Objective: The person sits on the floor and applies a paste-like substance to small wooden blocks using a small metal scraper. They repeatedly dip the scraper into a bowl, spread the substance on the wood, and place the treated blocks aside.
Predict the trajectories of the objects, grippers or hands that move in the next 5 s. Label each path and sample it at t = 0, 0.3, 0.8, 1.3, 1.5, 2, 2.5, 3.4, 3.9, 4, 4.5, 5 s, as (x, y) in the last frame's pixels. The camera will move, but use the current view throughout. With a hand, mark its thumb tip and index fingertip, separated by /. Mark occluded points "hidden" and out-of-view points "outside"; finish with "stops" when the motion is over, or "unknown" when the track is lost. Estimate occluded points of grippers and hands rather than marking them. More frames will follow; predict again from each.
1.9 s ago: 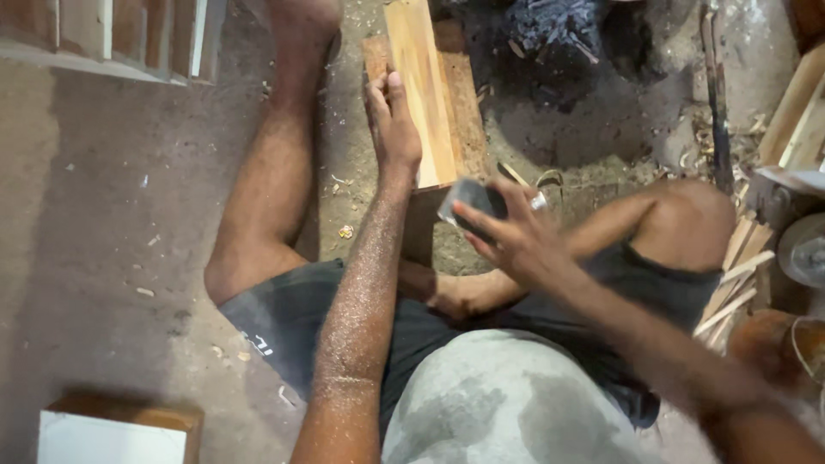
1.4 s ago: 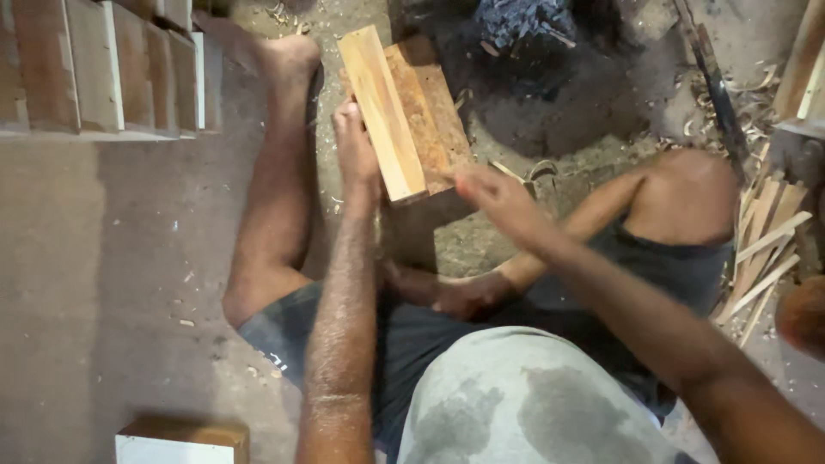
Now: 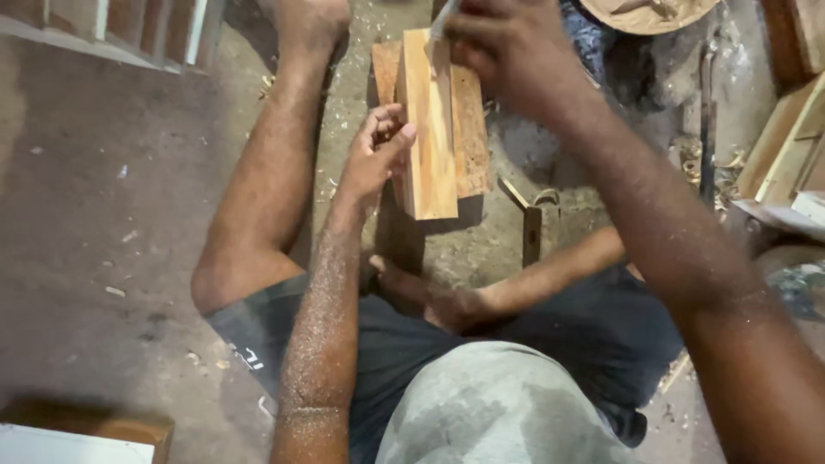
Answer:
light wooden box with white panel: (427, 124) (435, 126) (429, 116) (422, 117) (438, 92) (430, 109) (427, 93) (431, 96) (434, 123) (433, 122) (429, 124) (458, 137)
small metal scraper: (446, 18) (485, 204) (457, 93) (531, 137) (664, 28) outside (473, 35) (519, 169) (540, 134) (522, 112) (518, 138) (541, 128)
left hand: (411, 125)/(402, 104) (411, 123)/(403, 105) (410, 121)/(403, 108) (444, 45)/(414, 30) (442, 111)/(384, 51) (453, 187)/(417, 148) (419, 136)/(393, 103) (436, 118)/(412, 65) (441, 143)/(423, 105) (438, 142)/(418, 108) (441, 135)/(412, 100) (453, 139)/(427, 115)
right hand: (475, 61)/(468, 35) (484, 224)/(468, 199) (468, 130)/(460, 107) (559, 157)/(550, 136) (666, 45)/(666, 22) outside (510, 59)/(482, 42) (512, 205)/(511, 171) (554, 165)/(546, 131) (531, 157)/(523, 120) (515, 174)/(500, 143) (550, 166)/(540, 127)

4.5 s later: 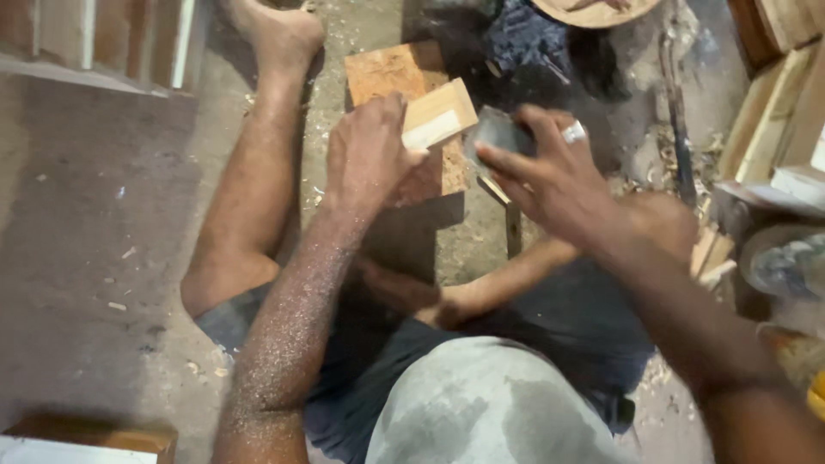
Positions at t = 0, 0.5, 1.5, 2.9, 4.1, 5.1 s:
light wooden box with white panel: (415, 129) (444, 140) (453, 134) (422, 156) (440, 149) (432, 126)
small metal scraper: (499, 138) (524, 128) (489, 184) hidden (476, 153) (548, 158)
left hand: (427, 139)/(397, 107) (438, 142)/(415, 120) (443, 140)/(424, 113) (376, 141)/(382, 131) (396, 132)/(400, 125) (406, 165)/(398, 154)
right hand: (498, 173)/(482, 144) (534, 164)/(525, 127) (502, 209)/(491, 177) (603, 15)/outside (473, 172)/(456, 163) (575, 169)/(554, 171)

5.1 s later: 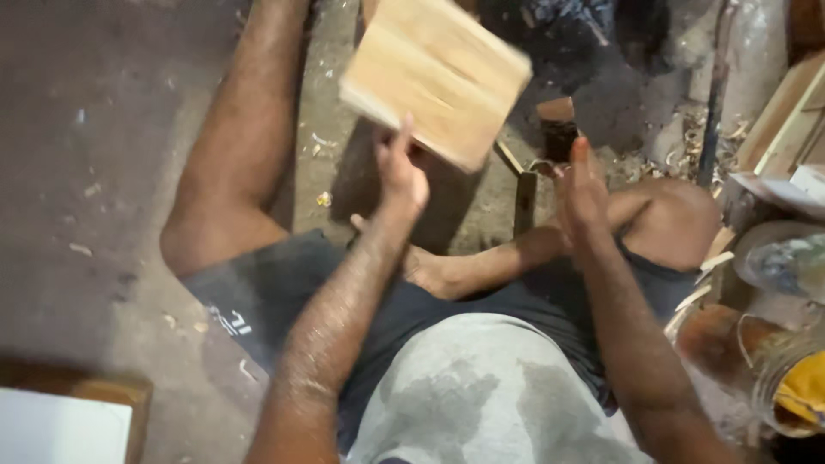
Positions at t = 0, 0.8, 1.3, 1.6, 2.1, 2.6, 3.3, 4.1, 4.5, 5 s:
light wooden box with white panel: (436, 77) (430, 88) (430, 88) (430, 88) (430, 88) (430, 88) (430, 88) (438, 77) (386, 95) outside
small metal scraper: (558, 126) (481, 2) (516, 15) (485, 62) (452, 129) (488, 44) outside (488, 97) (514, 137) (520, 119)
left hand: (406, 122)/(394, 107) (305, 55)/(300, 51) (349, 60)/(338, 51) (354, 61)/(343, 49) (362, 63)/(348, 51) (363, 71)/(348, 59) (377, 89)/(368, 73) (375, 71)/(369, 37) (277, 148)/(274, 83) (30, 216)/outside
right hand: (587, 142)/(561, 141) (490, 43)/(468, 18) (510, 37)/(499, 21) (478, 89)/(468, 75) (461, 160)/(444, 139) (480, 89)/(478, 83) outside (517, 100)/(492, 99) (583, 99)/(521, 86) (587, 74)/(534, 71)

